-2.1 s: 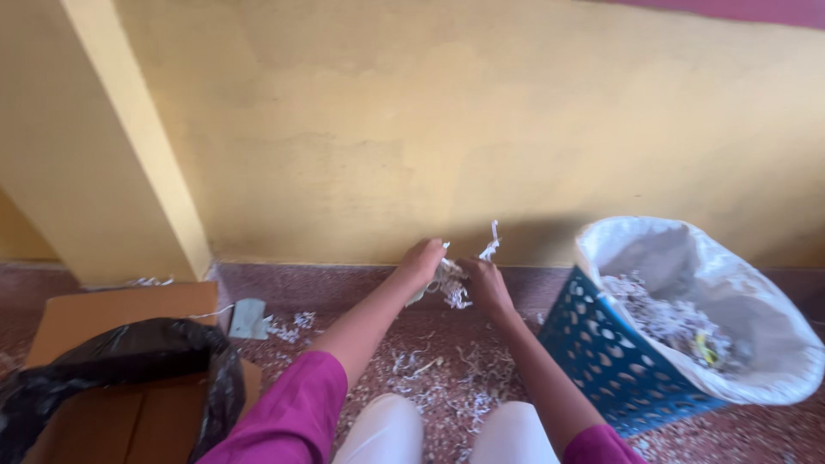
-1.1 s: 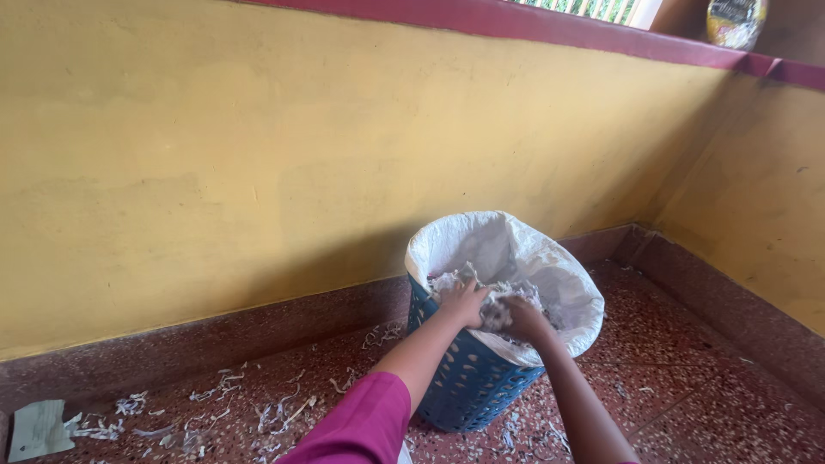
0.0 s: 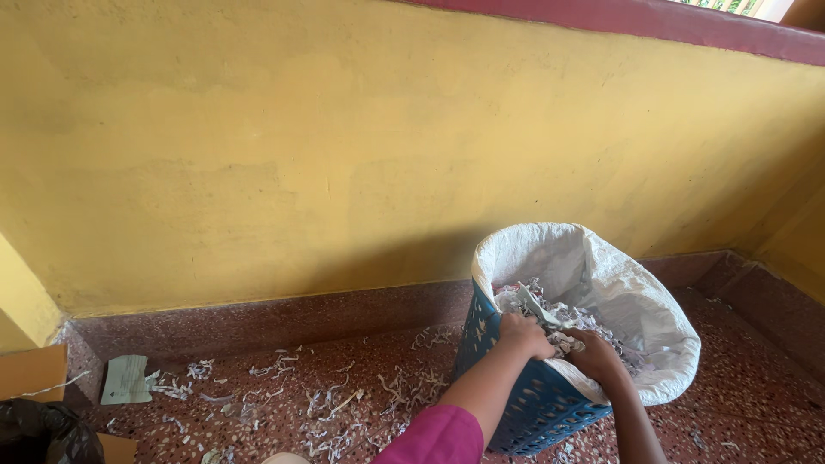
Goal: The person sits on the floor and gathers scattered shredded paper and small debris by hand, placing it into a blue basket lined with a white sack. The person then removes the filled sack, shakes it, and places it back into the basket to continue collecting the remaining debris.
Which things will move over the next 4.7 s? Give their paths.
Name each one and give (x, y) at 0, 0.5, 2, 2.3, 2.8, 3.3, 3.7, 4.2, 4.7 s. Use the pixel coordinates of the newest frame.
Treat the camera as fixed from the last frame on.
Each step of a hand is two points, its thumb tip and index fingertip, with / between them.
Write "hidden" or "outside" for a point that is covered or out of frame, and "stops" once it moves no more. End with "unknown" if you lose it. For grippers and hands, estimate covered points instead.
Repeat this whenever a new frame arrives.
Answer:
handful of shredded paper and scraps: (559, 338) (562, 339) (592, 327) (588, 339) stops
small clump of shredded paper: hidden hidden (355, 411) (355, 411) (355, 411) (355, 411) (355, 411) (370, 403) (369, 388)
left hand: (547, 350)/(537, 335) (550, 350)/(538, 336) (574, 347)/(569, 329) (565, 342)/(571, 302) (380, 305)/(383, 276) (322, 436)/(331, 394) (318, 450)/(327, 398) (329, 449)/(329, 396) (360, 443)/(367, 384)
right hand: (567, 353)/(563, 330) (570, 356)/(566, 331) (585, 345)/(589, 318) (586, 329)/(587, 309) (421, 295)/(416, 273) (401, 446)/(401, 409) outside/(411, 439) (412, 421)/(435, 384) (377, 439)/(384, 396)

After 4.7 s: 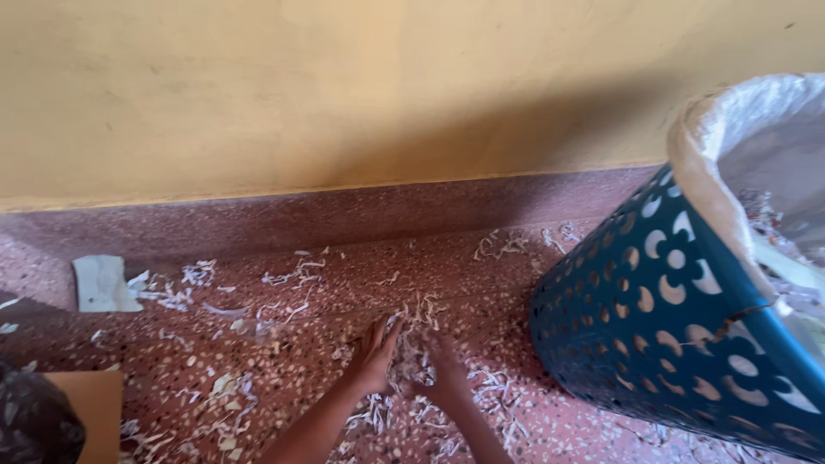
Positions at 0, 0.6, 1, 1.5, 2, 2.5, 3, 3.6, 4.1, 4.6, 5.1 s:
white woven sack: (767, 193) (767, 193) (767, 193) (767, 193) (767, 193) (767, 193) (767, 193) outside outside outside outside
small clump of shredded paper: (411, 361) (381, 386) (379, 392) (413, 349) hidden hidden outside stops
left hand: (387, 390)/(400, 317) (349, 384)/(392, 345) (377, 380)/(389, 372) (417, 317)/(419, 303) (722, 167)/(724, 146) outside (813, 287)/outside outside (818, 458)/outside (824, 409)/outside outside
right hand: (409, 389)/(422, 335) (389, 419)/(394, 353) (399, 390)/(388, 371) (428, 357)/(438, 303) (755, 222)/(804, 183) outside outside outside outside outside outside

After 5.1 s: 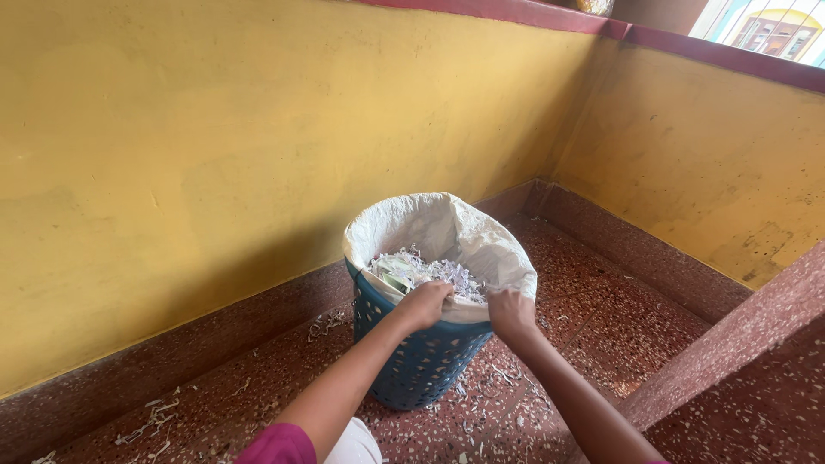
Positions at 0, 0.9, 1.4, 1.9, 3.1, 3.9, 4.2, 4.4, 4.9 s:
white woven sack: (440, 258) (438, 256) (440, 263) (438, 264) (445, 270) (449, 270) (444, 274) (439, 282) (439, 280)
left hand: (440, 302)/(446, 298) (469, 305)/(467, 298) (451, 337)/(434, 301) (455, 334)/(448, 279) (448, 317)/(438, 288) (449, 315)/(449, 299) (470, 322)/(465, 288) (466, 315)/(466, 299) (455, 319)/(455, 302)
right hand: (498, 312)/(496, 301) (501, 304)/(500, 305) (465, 326)/(468, 305) (485, 305)/(475, 294) (504, 312)/(501, 314) (516, 323)/(506, 314) (503, 309)/(498, 298) (479, 331)/(488, 306) (528, 310)/(525, 303)

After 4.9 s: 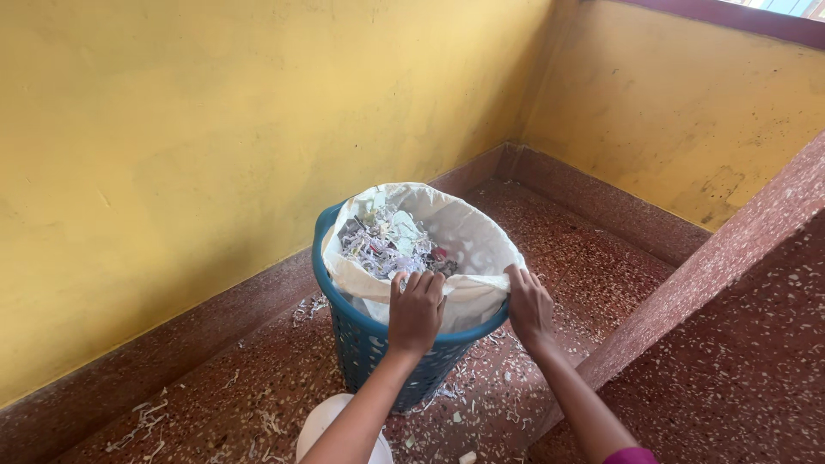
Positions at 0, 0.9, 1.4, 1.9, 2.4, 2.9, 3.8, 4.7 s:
white woven sack: (423, 258) (444, 253) (444, 255) (443, 257) (431, 256) (446, 266) (447, 267) (433, 268)
left hand: (442, 296)/(442, 280) (453, 300)/(459, 281) (430, 289)/(445, 276) (412, 278)/(420, 250) (441, 299)/(448, 287) (445, 315)/(439, 267) (468, 321)/(476, 280) (460, 303)/(410, 235)
right hand: (514, 279)/(510, 273) (481, 316)/(503, 290) (493, 280)/(494, 273) (517, 292)/(506, 283) (506, 317)/(511, 293) (473, 302)/(483, 296) (473, 301)/(485, 300) (490, 287)/(503, 267)

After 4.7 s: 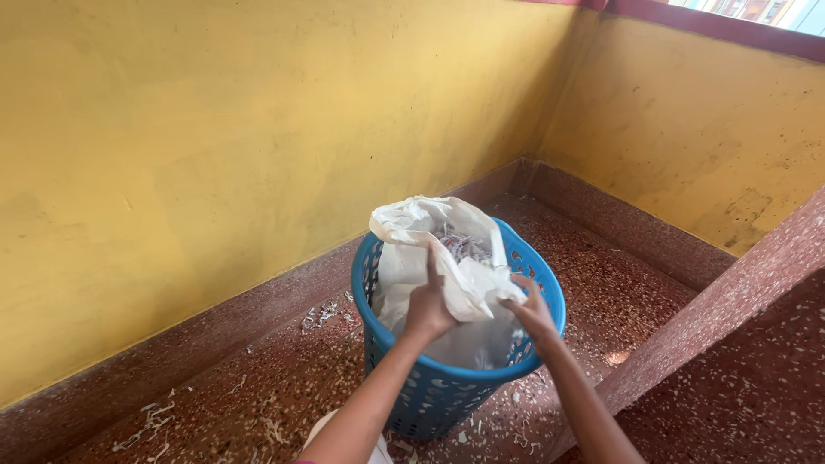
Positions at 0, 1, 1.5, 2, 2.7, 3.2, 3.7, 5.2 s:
white woven sack: (445, 281) (433, 282) (443, 282) (445, 296) (453, 299) (449, 308) (443, 309) (492, 154)
left hand: (471, 317)/(424, 247) (458, 315)/(461, 287) (439, 243)/(414, 229) (447, 285)/(447, 280) (475, 244)/(464, 199) (461, 265)/(466, 260) (461, 280)/(447, 256) (390, 220)/(419, 229)
right hand: (501, 303)/(514, 283) (471, 319)/(473, 272) (484, 313)/(476, 282) (483, 311)/(486, 244) (477, 324)/(465, 288) (474, 318)/(471, 278) (469, 311)/(465, 278) outside

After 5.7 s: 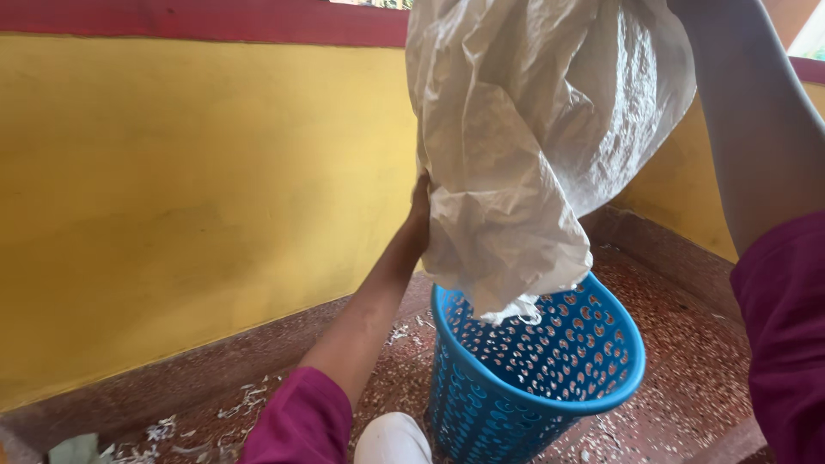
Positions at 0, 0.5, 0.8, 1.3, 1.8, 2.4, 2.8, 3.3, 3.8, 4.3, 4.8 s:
white woven sack: (528, 135) (357, 141) (237, 184) (58, 312) outside outside outside outside outside outside outside
left hand: (422, 171)/(450, 176) (250, 204)/(267, 174) (94, 206)/(113, 203) outside outside outside outside outside unknown

